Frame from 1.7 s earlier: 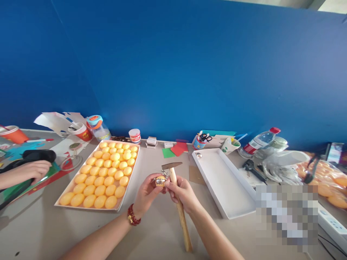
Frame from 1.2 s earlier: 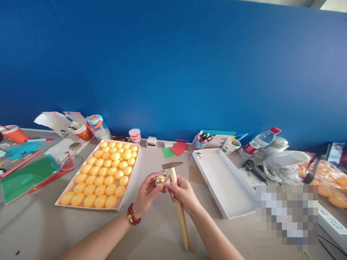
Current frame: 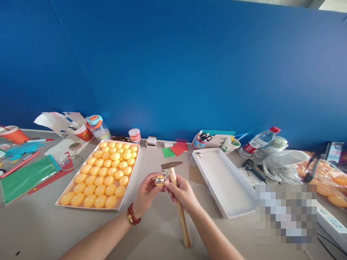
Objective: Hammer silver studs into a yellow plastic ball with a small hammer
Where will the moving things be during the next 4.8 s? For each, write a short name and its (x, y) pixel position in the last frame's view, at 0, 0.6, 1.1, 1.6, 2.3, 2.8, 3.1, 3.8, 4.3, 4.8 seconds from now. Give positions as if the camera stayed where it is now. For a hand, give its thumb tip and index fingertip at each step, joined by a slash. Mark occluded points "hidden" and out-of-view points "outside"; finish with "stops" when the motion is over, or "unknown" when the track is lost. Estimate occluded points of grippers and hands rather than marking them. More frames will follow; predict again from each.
small wooden-handled hammer: (178, 197) (178, 197) (179, 197) (178, 197) (178, 197) (177, 197) (177, 198) (179, 199) (182, 189) (182, 192)
left hand: (161, 186)/(161, 177) (161, 186)/(161, 176) (161, 187)/(162, 177) (161, 187)/(160, 177) (161, 188)/(160, 177) (161, 187)/(159, 176) (160, 188)/(159, 176) (160, 189)/(161, 177) (157, 180)/(156, 170) (157, 181)/(157, 171)
right hand: (166, 180)/(167, 184) (165, 181)/(167, 184) (165, 182)/(167, 185) (165, 180)/(167, 184) (165, 180)/(167, 184) (165, 180)/(167, 183) (165, 181)/(167, 183) (166, 182)/(168, 186) (175, 182)/(175, 186) (175, 185)/(174, 189)

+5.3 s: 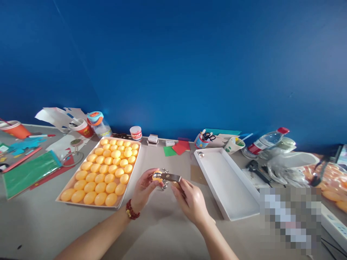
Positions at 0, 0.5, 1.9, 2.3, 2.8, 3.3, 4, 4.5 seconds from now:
yellow plastic ball with silver studs: (157, 178) (157, 177) (156, 176) (157, 181) (160, 187) stops
small wooden-handled hammer: (184, 194) (185, 195) (186, 195) (187, 199) (179, 204) stops
left hand: (158, 180)/(158, 170) (156, 180)/(157, 169) (155, 179)/(156, 168) (157, 182)/(157, 170) (160, 193)/(161, 181) (159, 195)/(162, 182) (157, 191)/(162, 182) (156, 184)/(162, 180)
right hand: (176, 186)/(175, 190) (176, 186)/(178, 191) (175, 189)/(174, 188) (173, 183)/(173, 180) (164, 192)/(168, 182) stops

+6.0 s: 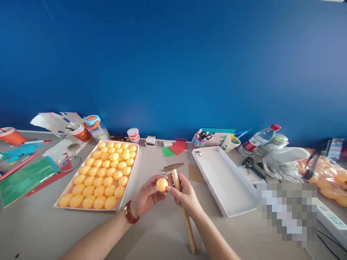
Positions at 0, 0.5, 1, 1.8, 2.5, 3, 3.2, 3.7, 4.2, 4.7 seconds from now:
yellow plastic ball with silver studs: (162, 185) (161, 185) (164, 186) (164, 187) (163, 187) (158, 182) (147, 173) (154, 181) (157, 185) (156, 181)
small wooden-handled hammer: (182, 201) (182, 201) (180, 202) (180, 202) (180, 200) (184, 199) (187, 189) (181, 187) (182, 193) (182, 185)
left hand: (159, 186)/(164, 181) (163, 191)/(163, 180) (165, 192)/(167, 180) (165, 194)/(168, 181) (164, 195)/(165, 184) (160, 187)/(160, 176) (148, 173)/(149, 168) (154, 180)/(156, 176) (158, 188)/(159, 179) (157, 185)/(159, 175)
right hand: (167, 186)/(169, 178) (167, 185)/(168, 179) (164, 189)/(166, 181) (162, 192)/(166, 182) (166, 192)/(167, 179) (170, 185)/(169, 179) (175, 181)/(175, 178) (173, 184)/(171, 183) (168, 184)/(168, 183) (175, 181)/(176, 184)

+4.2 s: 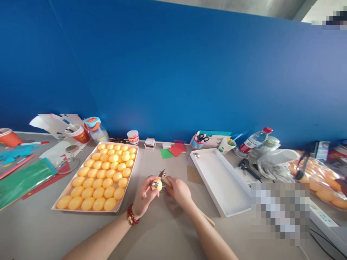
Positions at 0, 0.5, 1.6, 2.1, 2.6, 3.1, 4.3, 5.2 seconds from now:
small wooden-handled hammer: (181, 194) (181, 186) (181, 199) (182, 198) (182, 198) (182, 200) (178, 201) (178, 201)
left hand: (157, 188)/(159, 180) (157, 185)/(158, 176) (160, 190)/(162, 179) (161, 193)/(164, 181) (161, 195)/(163, 182) (161, 190)/(163, 179) stops
right hand: (168, 185)/(167, 184) (174, 183)/(175, 185) (168, 187)/(168, 184) (171, 180)/(169, 183) (169, 180)/(171, 183) (171, 183)/(173, 188) (167, 185)/(169, 188) (167, 185)/(169, 187)

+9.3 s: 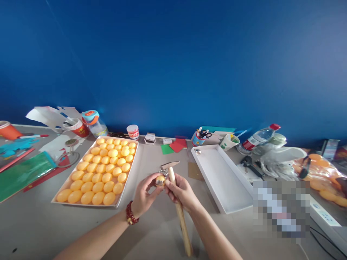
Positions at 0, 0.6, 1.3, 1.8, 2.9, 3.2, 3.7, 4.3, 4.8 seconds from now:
small wooden-handled hammer: (177, 200) (177, 200) (183, 189) (184, 190) (182, 192) (183, 191) (191, 195) (176, 200) (177, 204)
left hand: (162, 187)/(161, 175) (162, 187)/(162, 175) (158, 180)/(158, 170) (158, 180)/(158, 170) (158, 180)/(158, 170) (158, 179)/(158, 169) (158, 181)/(157, 167) (161, 187)/(163, 177) (159, 188)/(162, 178)
right hand: (166, 180)/(168, 183) (167, 180)/(168, 182) (174, 183)/(173, 183) (174, 184)/(173, 184) (174, 185)/(172, 184) (174, 185)/(174, 186) (179, 173)/(176, 178) (166, 182)/(166, 179) (164, 187)/(166, 178)

